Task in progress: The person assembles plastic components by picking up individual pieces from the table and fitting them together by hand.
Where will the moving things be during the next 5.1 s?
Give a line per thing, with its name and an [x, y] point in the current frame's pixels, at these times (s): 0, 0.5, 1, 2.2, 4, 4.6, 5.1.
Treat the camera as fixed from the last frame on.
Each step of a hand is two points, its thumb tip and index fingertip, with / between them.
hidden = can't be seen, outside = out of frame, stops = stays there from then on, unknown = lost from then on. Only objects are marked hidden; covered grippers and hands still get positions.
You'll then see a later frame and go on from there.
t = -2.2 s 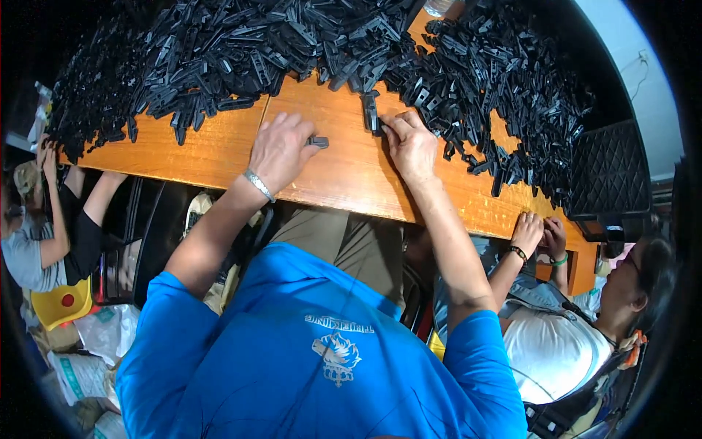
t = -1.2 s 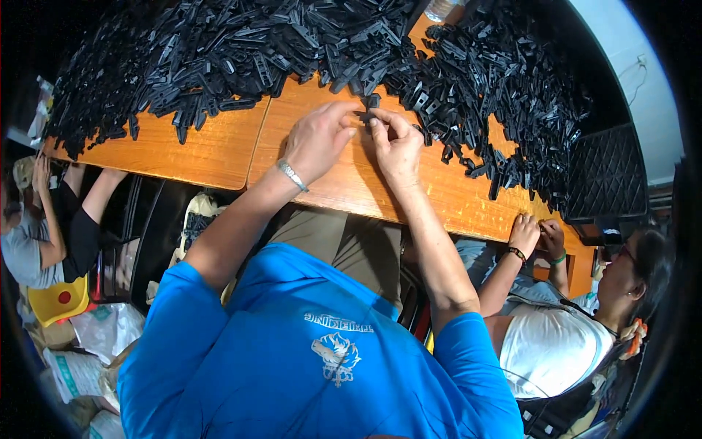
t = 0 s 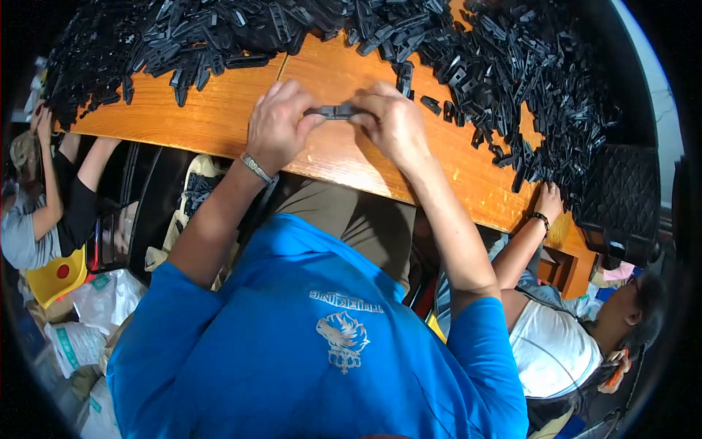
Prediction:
long black plastic piece: [405, 78] [405, 78] [404, 88] [381, 110] hidden [242, 150] [242, 150]
small black plastic clip: hidden hidden [400, 100] [404, 124] hidden hidden hidden
long black plastic piece: hidden hidden hidden hidden hidden [363, 81] [343, 109]
left hand: [319, 121]/[316, 113] [247, 122]/[255, 107] [396, 92]/[392, 84] [363, 109]/[377, 89] [369, 57]/[376, 40] [355, 90]/[362, 72] [329, 110]/[336, 94]
right hand: [355, 122]/[351, 107] [399, 103]/[403, 101] [400, 107]/[409, 101] [405, 137]/[412, 127] [385, 98]/[384, 92] [394, 122]/[391, 110] [384, 125]/[387, 114]

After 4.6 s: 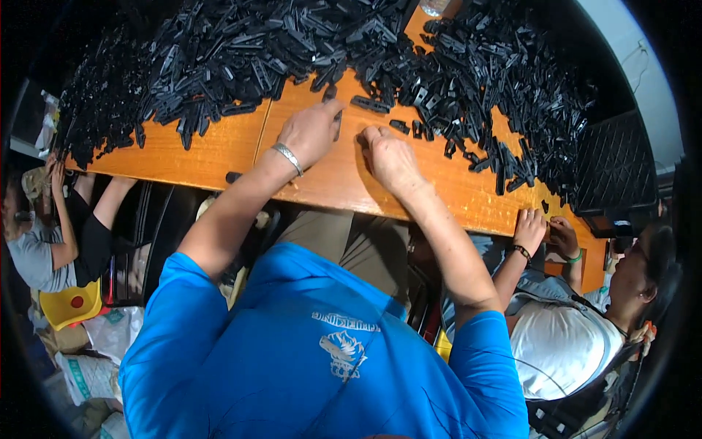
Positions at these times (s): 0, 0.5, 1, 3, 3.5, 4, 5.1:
long black plastic piece: [338, 115] [323, 142] [315, 140] [311, 173] stops
small black plastic clip: [364, 139] [359, 143] [338, 140] hidden hidden hidden hidden
long black plastic piece: [330, 93] [330, 93] [330, 93] [312, 150] [314, 163] stops
long black plastic piece: [370, 104] [370, 104] [370, 104] [370, 104] [372, 111] [350, 119] [341, 147]
small black plastic clip: hidden hidden hidden [416, 128] [407, 123] [388, 139] hidden
left hand: [334, 125]/[338, 108] [313, 144]/[317, 130] [306, 145]/[303, 136] [304, 145]/[301, 135] [365, 115]/[363, 107] [348, 107]/[343, 103] [326, 138]/[324, 130]
right hand: [372, 149]/[368, 138] [361, 152]/[363, 142] [337, 149]/[340, 137] [328, 153]/[329, 144] [406, 130]/[413, 122] [388, 146]/[394, 136] [351, 136]/[358, 123]

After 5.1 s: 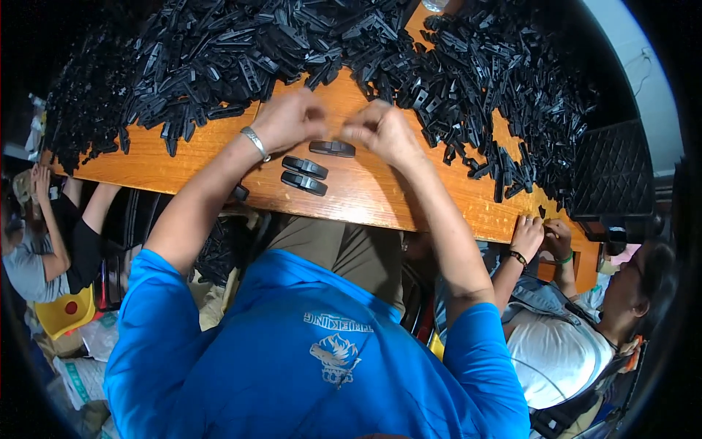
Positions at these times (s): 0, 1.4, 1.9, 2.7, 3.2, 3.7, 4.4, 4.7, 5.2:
long black plastic piece: [304, 183] [304, 183] [304, 183] [329, 174] hidden hidden hidden hidden hidden
long black plastic piece: hidden [337, 129] [333, 130] [319, 153] hidden hidden hidden hidden hidden
small black plastic clip: hidden [376, 131] [355, 129] hidden hidden hidden hidden hidden hidden
long black plastic piece: hidden hidden hidden hidden hidden hidden [331, 146] [317, 149] [310, 146]
small black plastic clip: hidden hidden hidden hidden [429, 135] [421, 129] [402, 142] [352, 146] [326, 144]
left hand: [319, 142]/[318, 134] [322, 129]/[324, 118] [324, 136]/[319, 127] [329, 182]/[335, 155] [265, 160]/[267, 148] [379, 90]/[396, 87] [322, 154]/[328, 136] [308, 155]/[307, 140] [306, 153]/[302, 143]
right hand: [346, 140]/[354, 126] [373, 141]/[385, 131] [355, 139]/[360, 125] [407, 152]/[410, 151] [426, 142]/[435, 132] [423, 138]/[427, 125] [402, 150]/[408, 142] [349, 154]/[355, 138] [322, 154]/[321, 141]

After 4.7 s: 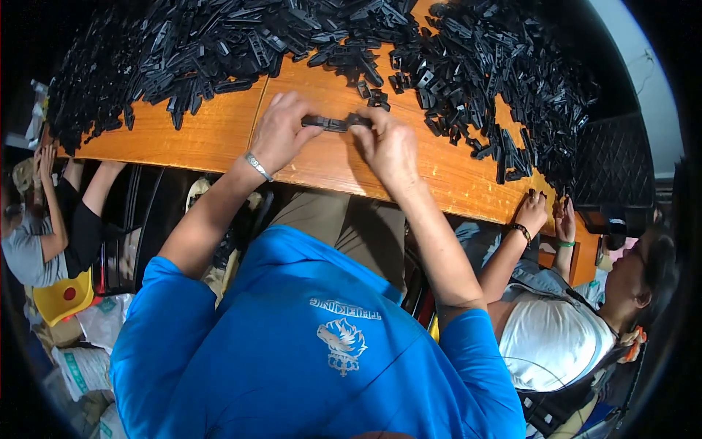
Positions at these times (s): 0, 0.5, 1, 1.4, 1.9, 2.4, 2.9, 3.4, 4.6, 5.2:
small black plastic clip: [358, 121] [332, 119] hidden hidden hidden hidden hidden hidden hidden hidden
long black plastic piece: hidden hidden hidden hidden [320, 103] [320, 109] [289, 120] hidden hidden hidden
long black plastic piece: hidden hidden hidden hidden hidden hidden hidden hidden [306, 121] [229, 159]
left hand: [314, 129]/[314, 114] [312, 127]/[308, 117] [281, 97]/[289, 82] [339, 63]/[341, 58] [306, 90]/[295, 94] [310, 115]/[305, 105] [278, 129]/[277, 120] [321, 67]/[331, 57] [293, 128]/[289, 119] [210, 164]/[218, 155]
right hand: [355, 128]/[361, 113] [328, 128]/[327, 115] [363, 95]/[366, 84] [371, 93]/[367, 80] [348, 113]/[350, 103] [341, 116]/[344, 100] [298, 129]/[299, 116] [338, 79]/[335, 74] [327, 129]/[331, 111] [293, 146]/[291, 132]

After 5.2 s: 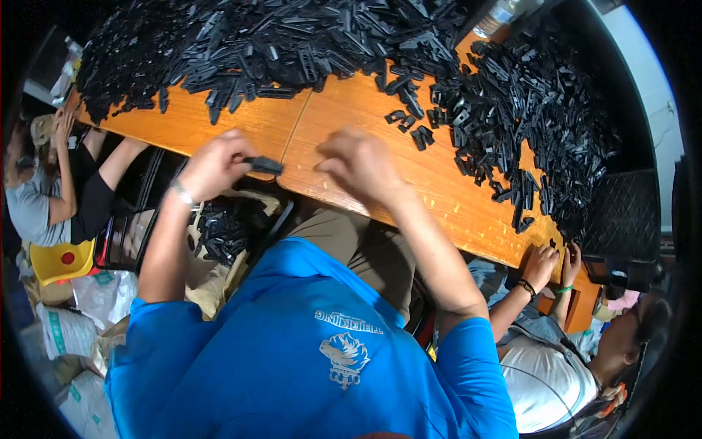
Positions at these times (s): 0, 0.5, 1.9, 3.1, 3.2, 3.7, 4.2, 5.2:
long black plastic piece: hidden [284, 98] [311, 136] hidden hidden hidden hidden hidden
small black plastic clip: hidden [391, 116] [324, 136] hidden hidden hidden hidden hidden
long black plastic piece: hidden hidden hidden hidden [381, 99] [355, 132] [359, 138] [355, 139]
small black plastic clip: hidden hidden hidden [410, 153] [407, 153] [403, 158] [402, 147] [379, 142]
left hand: [243, 166]/[251, 158] [275, 101]/[275, 92] [313, 144]/[308, 134] [378, 94]/[380, 91] [377, 102]/[380, 96] [347, 127]/[348, 110] [349, 143]/[351, 126] [346, 145]/[347, 132]
right hand: [328, 164]/[329, 150] [400, 124]/[394, 110] [323, 142]/[321, 129] [415, 159]/[414, 148] [415, 162]/[411, 148] [412, 163]/[403, 148] [406, 157]/[402, 138] [377, 153]/[382, 137]

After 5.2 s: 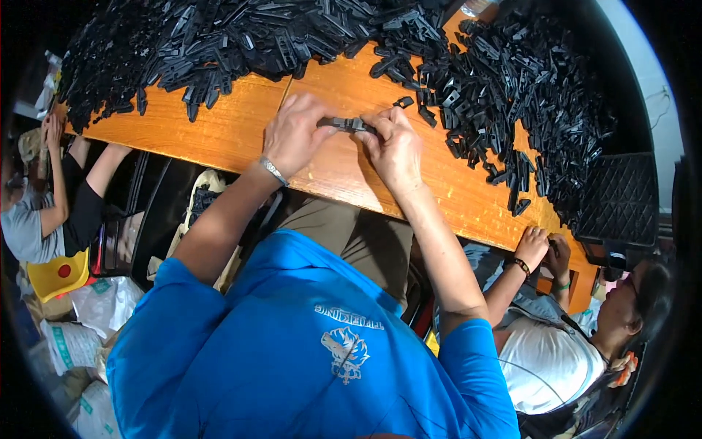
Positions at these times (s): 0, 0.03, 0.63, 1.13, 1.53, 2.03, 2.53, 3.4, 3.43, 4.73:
long black plastic piece: [339, 123] [339, 123] [274, 162] hidden hidden hidden hidden hidden hidden hidden
long black plastic piece: hidden hidden hidden hidden [376, 81] [337, 121] [336, 119] hidden hidden hidden
small black plastic clip: [404, 102] [404, 102] [404, 102] [391, 115] [380, 126] [362, 122] [350, 118] hidden hidden hidden
long black plastic piece: hidden hidden hidden hidden hidden hidden hidden [418, 93] [418, 94] [362, 118]
small black plastic clip: hidden hidden hidden hidden hidden hidden hidden [421, 118] [420, 119] [387, 118]
left hand: [330, 130]/[330, 117] [330, 130]/[330, 117] [256, 163]/[262, 152] [381, 70]/[372, 63] [372, 89]/[364, 78] [333, 129]/[330, 116] [332, 127]/[325, 118] [410, 93]/[411, 85] [410, 92]/[411, 85] [348, 123]/[347, 113]
right hand: [363, 137]/[367, 119] [362, 136]/[367, 119] [340, 146]/[343, 137] [404, 113]/[398, 102] [384, 133]/[384, 126] [364, 132]/[367, 115] [351, 127]/[349, 115] [422, 127]/[423, 110] [420, 128]/[422, 111] [384, 131]/[387, 115]

